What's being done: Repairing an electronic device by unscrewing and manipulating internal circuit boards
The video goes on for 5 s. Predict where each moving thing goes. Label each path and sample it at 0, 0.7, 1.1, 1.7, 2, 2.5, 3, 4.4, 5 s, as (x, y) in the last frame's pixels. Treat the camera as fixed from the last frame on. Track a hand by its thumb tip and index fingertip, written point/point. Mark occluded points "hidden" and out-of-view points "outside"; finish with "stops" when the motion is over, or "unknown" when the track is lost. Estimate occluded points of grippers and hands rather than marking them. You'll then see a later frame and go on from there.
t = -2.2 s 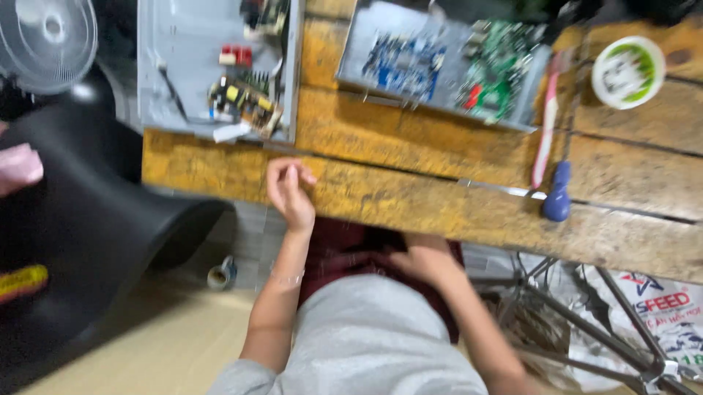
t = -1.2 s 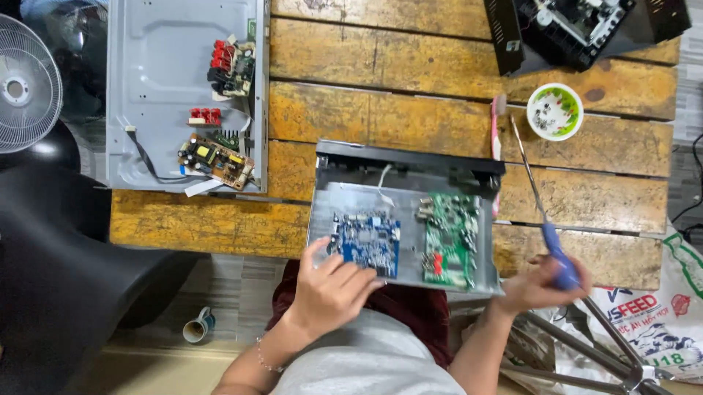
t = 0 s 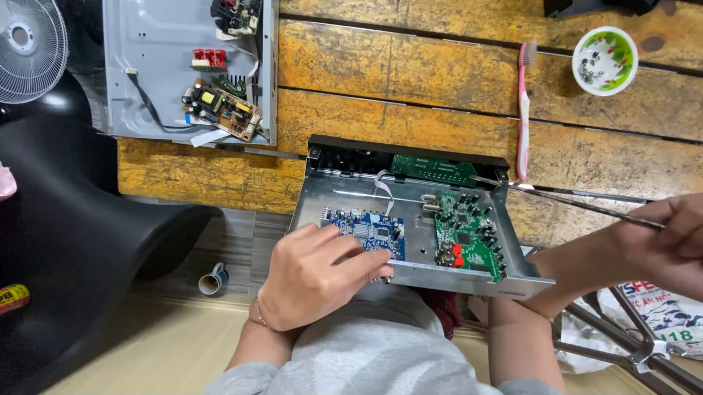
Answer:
open metal chassis with blue and green circuit boards: (415, 217) (417, 210) (417, 203) (416, 200) (415, 200) (414, 199) (386, 189) (399, 180) (412, 193)
blue-handled screwdriver: (615, 214) (631, 208) (625, 213) (613, 208) (595, 230) (499, 268) (461, 232) (461, 239) (477, 273)
left hand: (395, 268)/(383, 258) (398, 258)/(389, 248) (405, 240)/(390, 229) (405, 237)/(382, 236) (406, 237)/(381, 236) (407, 239)/(382, 237) (407, 241)/(379, 237) (404, 234)/(374, 236) (408, 232)/(384, 231)
right hand: outside/(700, 272) (694, 233)/(589, 220) (684, 244)/(579, 227) (662, 220)/(569, 225) (645, 250)/(552, 248) (522, 305)/(494, 294) (516, 252)/(461, 272) (507, 264)/(470, 286) (523, 283)/(490, 320)

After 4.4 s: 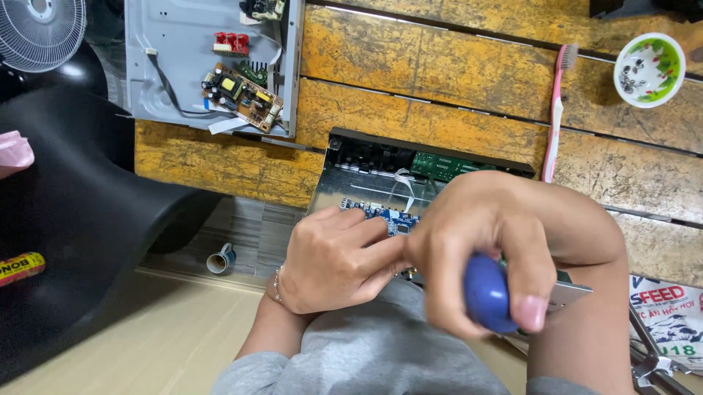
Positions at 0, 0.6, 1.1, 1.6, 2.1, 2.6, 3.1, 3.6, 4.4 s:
open metal chassis with blue and green circuit boards: (417, 197) (430, 213) (420, 203) (417, 197) (432, 202) (428, 190) (435, 195) stops
blue-handled screwdriver: (487, 291) (499, 326) (490, 327) (506, 254) (507, 325) (509, 275) (567, 282) (574, 291) (566, 328)
left hand: (418, 254)/(386, 251) (423, 253)/(397, 247) (412, 249)/(396, 246) (425, 254)/(398, 245) (425, 248)/(401, 238) stops
right hand: (534, 321)/(488, 327) (551, 348)/(504, 362) (571, 373)/(506, 350) (517, 289)/(468, 269) (538, 366)/(527, 346) (513, 264)/(482, 297) (607, 328)/(585, 319) (621, 300)/(538, 334) (645, 349)/(576, 328)

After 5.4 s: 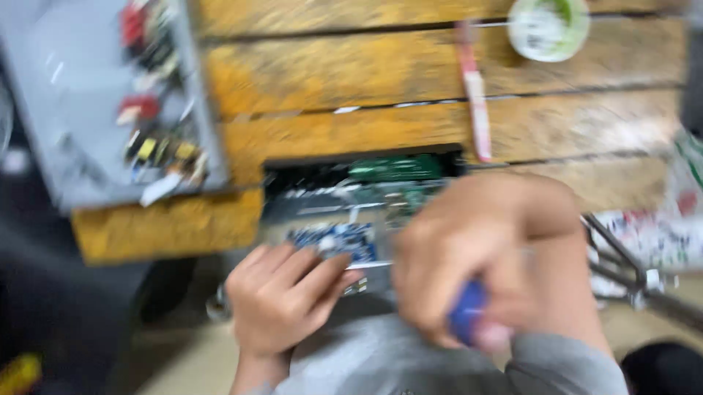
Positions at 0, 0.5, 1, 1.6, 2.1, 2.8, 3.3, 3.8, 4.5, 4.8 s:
open metal chassis with blue and green circuit boards: (373, 219) hidden hidden (366, 215) (364, 217) (359, 217) (362, 214) (368, 213) (372, 219) (380, 220)
blue-handled screwdriver: (467, 311) (416, 300) (456, 292) (444, 298) (481, 325) (493, 296) (439, 202) (498, 95) (383, 115) (383, 115)
right hand: (489, 346)/(463, 346) (487, 358)/(423, 344) (501, 342)/(469, 323) (444, 302)/(421, 316) (516, 348)/(478, 345) (507, 300)/(487, 291) (559, 282)/(563, 241) (572, 68)/(563, 49) (395, 179)/(382, 173) (374, 184)/(384, 181)

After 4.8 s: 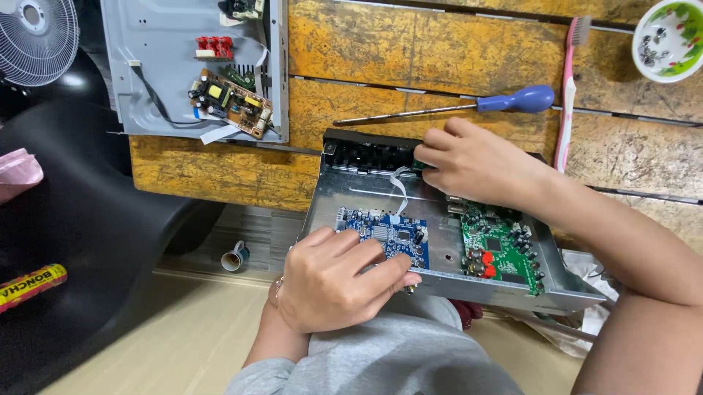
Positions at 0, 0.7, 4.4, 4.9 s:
open metal chassis with blue and green circuit boards: (437, 219) (442, 221) (450, 240) (464, 244)
left hand: (422, 273)/(401, 265) (427, 268)/(401, 258) (449, 304)/(420, 288) (461, 284)/(425, 274)

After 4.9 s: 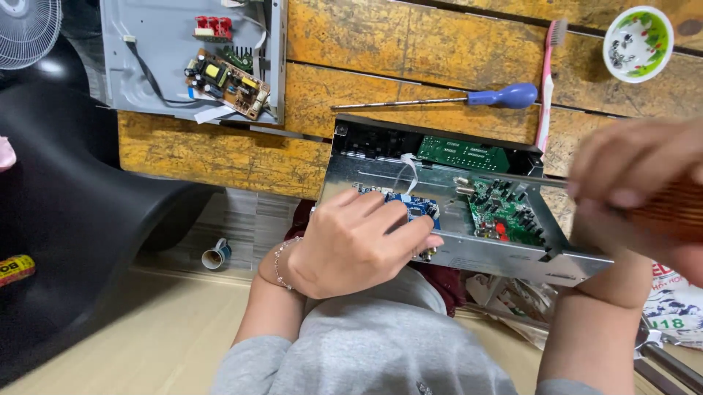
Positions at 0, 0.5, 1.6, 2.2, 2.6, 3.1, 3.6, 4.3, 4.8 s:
open metal chassis with blue and green circuit boards: (448, 202) (442, 181) (433, 183) (431, 182) (432, 179) (437, 182) (437, 180) (439, 168) (437, 163)
orange-handled screwdriver: (637, 203) (571, 184) (535, 239) (542, 267) (547, 227) (557, 208) (612, 252) (607, 213) (561, 222)
left hand: (445, 238)/(411, 232) (445, 234)/(409, 229) (441, 240)/(413, 229) (441, 239)/(410, 233) (439, 239)/(414, 228) (443, 237)/(414, 230) (444, 234)/(416, 223) (449, 219)/(418, 209) (444, 220)/(421, 209)
right hand: (699, 284)/(624, 199) (559, 222)/(539, 190) (526, 276)/(493, 249) (561, 270)/(518, 262) (592, 230)/(518, 265) (655, 205)/(529, 233) (669, 247)/(574, 269) (651, 178)/(570, 235) (635, 224)/(541, 236)

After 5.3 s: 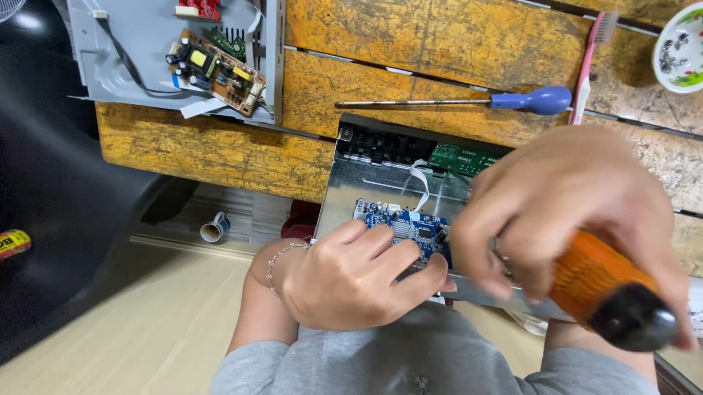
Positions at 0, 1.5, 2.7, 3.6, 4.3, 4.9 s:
open metal chassis with blue and green circuit boards: (443, 204) (462, 213) (433, 223) (443, 183) stops
orange-handled screwdriver: (577, 272) (632, 295) (610, 346) (492, 261) (492, 250) (492, 248)
left hand: (456, 281)/(435, 259) (436, 286)/(423, 251) (430, 146)/(459, 143) (385, 120)/(412, 104) (396, 128)/(413, 107) (394, 126)/(414, 106)
right hand: (690, 325)/(543, 295) (651, 352)/(620, 321) outside (509, 307)/(529, 287) (510, 295)/(528, 276) (511, 292)/(529, 274)

